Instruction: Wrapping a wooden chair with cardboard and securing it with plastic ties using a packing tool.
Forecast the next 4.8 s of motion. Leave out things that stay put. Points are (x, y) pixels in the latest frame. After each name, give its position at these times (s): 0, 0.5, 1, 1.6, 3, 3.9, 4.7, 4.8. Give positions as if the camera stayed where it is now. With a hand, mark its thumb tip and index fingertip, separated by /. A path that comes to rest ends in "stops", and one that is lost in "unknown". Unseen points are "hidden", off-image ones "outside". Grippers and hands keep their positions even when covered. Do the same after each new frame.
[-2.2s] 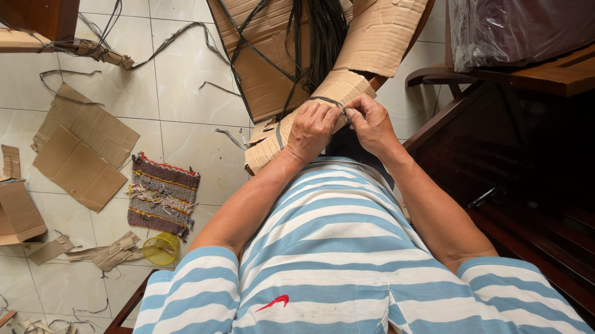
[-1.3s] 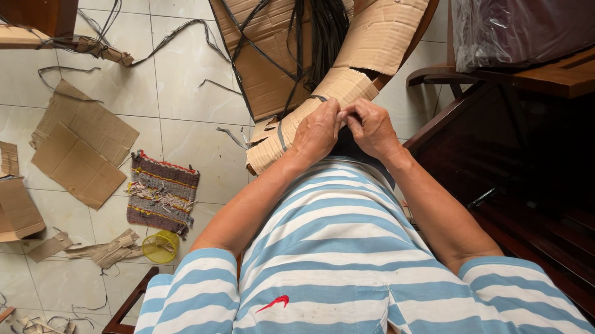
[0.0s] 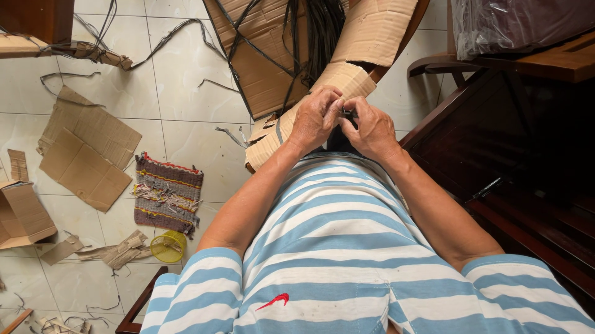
dark gray plastic tie: (345, 110) (338, 108) (335, 108) (334, 110) (336, 112) (331, 110) stops
left hand: (342, 98)/(339, 105) (342, 112)/(339, 87) (336, 112)/(329, 116) (332, 101)/(325, 118) (331, 107)/(322, 119) (330, 110)/(330, 110) (325, 115)/(325, 117) (324, 114)/(325, 117)
right hand: (343, 120)/(347, 108) (344, 115)/(346, 110) (344, 118)/(345, 109) (335, 116)/(335, 113) (358, 119)/(359, 125) (340, 113)/(333, 107) (338, 118)/(331, 110) (336, 119)/(328, 110)

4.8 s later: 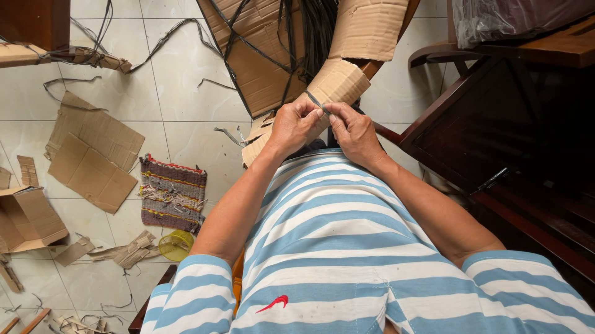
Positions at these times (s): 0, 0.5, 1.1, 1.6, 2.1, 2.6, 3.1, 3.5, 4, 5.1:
right hand: (331, 115)/(323, 107) (327, 123)/(326, 109) (329, 108)/(322, 99) (327, 109)/(325, 106) (328, 109)/(327, 106) (329, 108)/(329, 106) (330, 107)/(330, 104) (330, 106)/(329, 102) (326, 98)/(322, 98) (330, 110)/(328, 106)

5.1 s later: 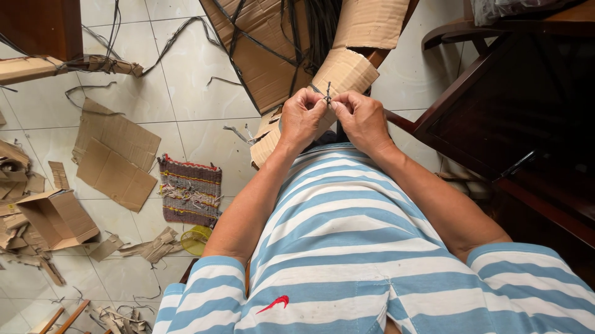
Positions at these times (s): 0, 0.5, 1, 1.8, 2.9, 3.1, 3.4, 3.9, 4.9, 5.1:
dark gray plastic tie: (328, 99) (328, 103) (328, 104) (329, 103) (324, 105) (325, 105) (322, 106) stops
left hand: (324, 103)/(323, 101) (326, 108)/(325, 107) (326, 109)/(324, 110) (321, 109)/(317, 112) (319, 105)/(317, 108) (319, 107)/(316, 109) (321, 110)/(315, 113) (315, 111)/(312, 113) (322, 116)/(320, 118) (316, 114)/(313, 119)
right hand: (334, 105)/(331, 101) (333, 106)/(331, 103) (333, 104)/(333, 107) (334, 104)/(342, 101) (332, 112)/(329, 108) (331, 109)/(332, 107) (335, 107)/(338, 107) (333, 117)/(336, 109) (331, 115)/(342, 110) (329, 116)/(343, 109)

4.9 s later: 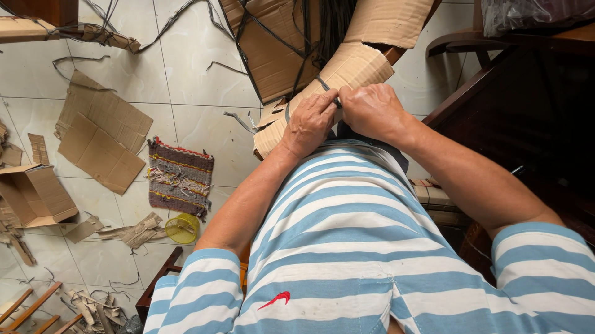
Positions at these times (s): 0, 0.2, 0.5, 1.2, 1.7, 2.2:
right hand: (344, 107)/(354, 104) (342, 108)/(356, 103) (344, 111)/(354, 102) (334, 107)/(344, 106) (337, 102)/(338, 97) (333, 100)/(336, 99)

